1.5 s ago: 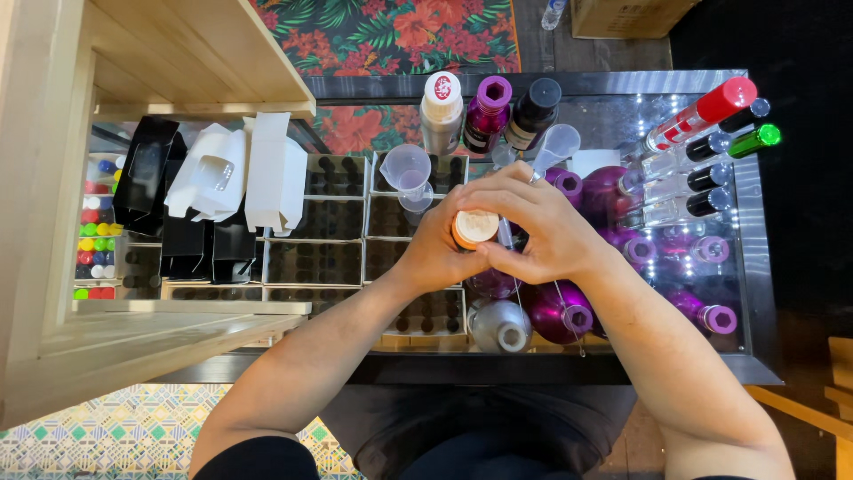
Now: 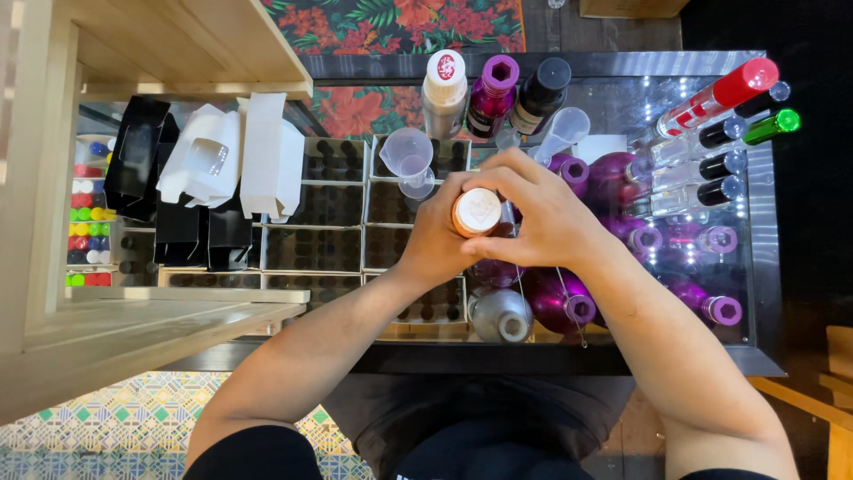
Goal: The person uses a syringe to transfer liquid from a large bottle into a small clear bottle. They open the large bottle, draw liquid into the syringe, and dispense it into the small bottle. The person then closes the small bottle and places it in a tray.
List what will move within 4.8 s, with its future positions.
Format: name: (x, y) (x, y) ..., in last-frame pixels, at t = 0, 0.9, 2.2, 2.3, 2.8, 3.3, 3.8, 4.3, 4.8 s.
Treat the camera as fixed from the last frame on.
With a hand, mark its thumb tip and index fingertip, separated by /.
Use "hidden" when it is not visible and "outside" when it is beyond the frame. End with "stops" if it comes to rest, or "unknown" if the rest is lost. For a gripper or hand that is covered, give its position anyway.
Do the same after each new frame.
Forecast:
orange bottle with white cap: (475, 215) (555, 204) (615, 90) (614, 91) stops
left hand: (508, 234)/(486, 184) (525, 262)/(488, 170) (508, 242)/(500, 182) (509, 243)/(503, 183) (507, 239)/(506, 185) (485, 262)/(471, 259) (499, 251)/(482, 260) stops
right hand: (457, 246)/(461, 185) (538, 235)/(536, 176) (587, 111)/(639, 56) (589, 119)/(644, 52) (650, 105)/(671, 89) (529, 206)/(561, 228) (525, 195)/(556, 217) (685, 152)/(738, 160) (675, 197)/(760, 155)

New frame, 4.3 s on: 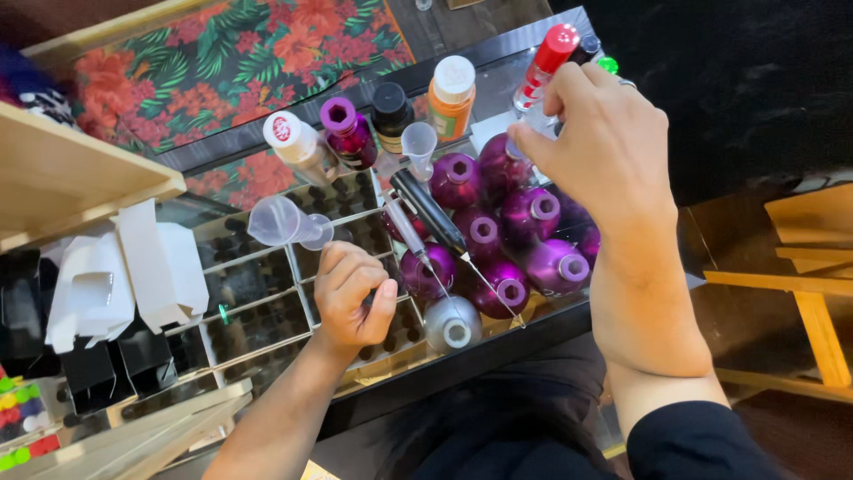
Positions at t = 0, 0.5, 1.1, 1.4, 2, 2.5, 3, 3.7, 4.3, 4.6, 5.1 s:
small clear glass perfume bottle: hidden hidden hidden (456, 222) (362, 251) (349, 260) (345, 264) (348, 269) (328, 274) (335, 287) (349, 295)
black perfume bottle cap: hidden hidden (567, 148) (491, 207) (395, 224) (379, 233) (373, 231) (373, 237) (391, 220) (379, 226) (358, 229)
black spray pump with dip tube: hidden hidden hidden hidden hidden hidden hidden hidden (363, 239) (375, 254) (396, 266)
left hand: (389, 279)/(384, 290) (385, 279)/(385, 291) (386, 275)/(383, 286) (393, 268)/(382, 271) (377, 260)/(378, 230) (399, 245)/(379, 208) (398, 249)/(370, 220) (398, 252)/(374, 221) (372, 265)/(366, 218) (388, 274)/(377, 240) (405, 284)/(405, 249)
right hand: (517, 126)/(559, 118) (536, 163)/(585, 101) (545, 167)/(584, 108) (476, 233)/(488, 180) (388, 250)/(374, 212) (361, 247)/(365, 217) (365, 243)/(357, 210) (371, 241)/(354, 224) (395, 224)/(386, 216) (390, 227)/(366, 218) (378, 223)/(358, 214)

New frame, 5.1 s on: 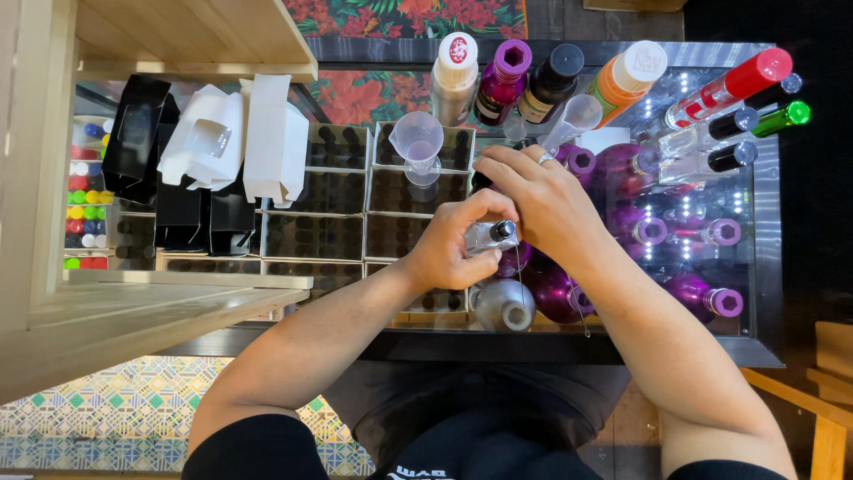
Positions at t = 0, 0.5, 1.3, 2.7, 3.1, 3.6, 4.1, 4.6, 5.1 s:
small clear glass perfume bottle: (480, 237) (485, 232) (484, 232) (481, 210) (487, 218) stops
black spray pump with dip tube: (504, 231) (515, 214) (515, 218) (526, 177) (548, 148) (510, 183) (493, 169) stops
left hand: (504, 251)/(522, 218) (515, 228)/(509, 187) (515, 243)/(500, 212) (496, 219)/(488, 198) (497, 236)/(496, 198) (491, 236)/(504, 207) (489, 233)/(504, 205) (490, 235)/(505, 204) (491, 230)/(499, 199)
right hand: (498, 183)/(484, 166) (486, 209)/(529, 207) (487, 242)/(497, 203) (540, 178)/(519, 158) (542, 151)/(543, 138) (503, 191)/(512, 173) (496, 200)/(511, 183) (510, 209)/(508, 179) (530, 167)/(511, 132)

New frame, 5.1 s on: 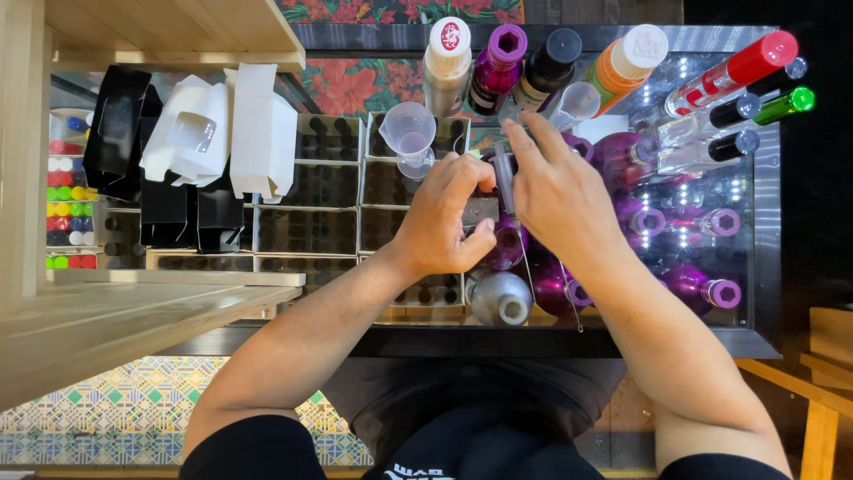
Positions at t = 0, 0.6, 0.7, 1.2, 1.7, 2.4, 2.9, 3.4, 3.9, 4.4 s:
small clear glass perfume bottle: (480, 211) (480, 212) (479, 210) (478, 211) (470, 211) (474, 218) (472, 231) (475, 232) (470, 229) (472, 220)
small clear plastic funnel: (509, 117) (507, 119) (507, 119) (506, 165) (487, 203) (483, 211) (485, 229) (487, 229) (483, 227) (482, 220)
large clear measuring cylinder: (411, 137) (411, 137) (411, 137) (411, 137) (411, 137) (411, 137) (411, 137) (411, 139) (440, 133) (488, 146)
left hand: (486, 224)/(493, 192) (488, 226)/(494, 198) (488, 226)/(493, 196) (461, 198)/(475, 186) (454, 186)/(478, 181) (519, 232)/(498, 200) (521, 240)/(511, 222) (520, 240)/(508, 223) (522, 240)/(509, 220) (522, 241)/(505, 216)
right hand: (525, 158)/(505, 122) (515, 161)/(502, 106) (516, 161)/(501, 106) (487, 171)/(500, 139) (484, 221)/(476, 204) (481, 151)/(480, 137) (433, 173)/(431, 122) (412, 170)/(414, 130) (436, 161)/(459, 144) (467, 172)/(486, 135)

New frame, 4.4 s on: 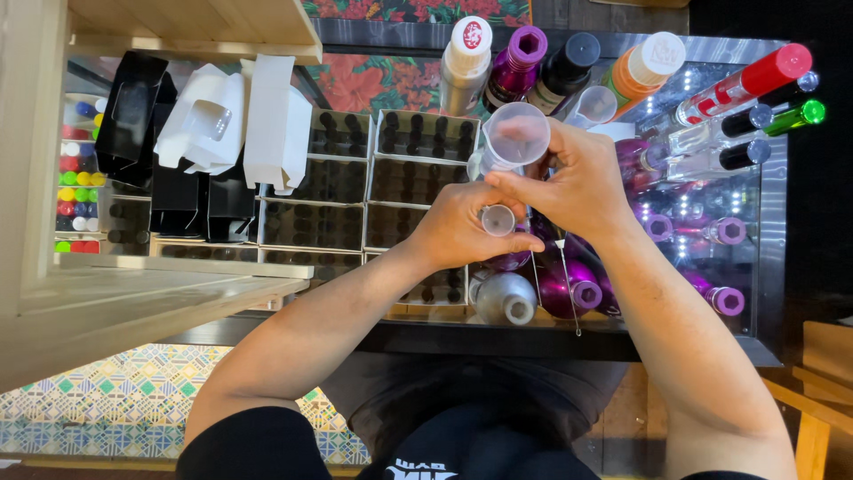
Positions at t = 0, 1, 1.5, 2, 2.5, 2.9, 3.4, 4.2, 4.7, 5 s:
small clear plastic funnel: (497, 220) (502, 205) stops
large clear measuring cylinder: (509, 147) (557, 194) (568, 192) (563, 195) stops
left hand: (536, 242)/(520, 217) (529, 232)/(514, 199) (498, 220)/(517, 201) (501, 218)/(512, 204) (500, 219)/(512, 196) (506, 221)/(523, 193) (502, 225)/(508, 193) stops
right hand: (485, 173)/(506, 136) (544, 230)/(541, 184) (568, 221)/(566, 181) (578, 220)/(553, 175) (575, 217)/(550, 174) (577, 214)/(552, 172) (580, 215)/(559, 171) (579, 212)/(559, 170) stops

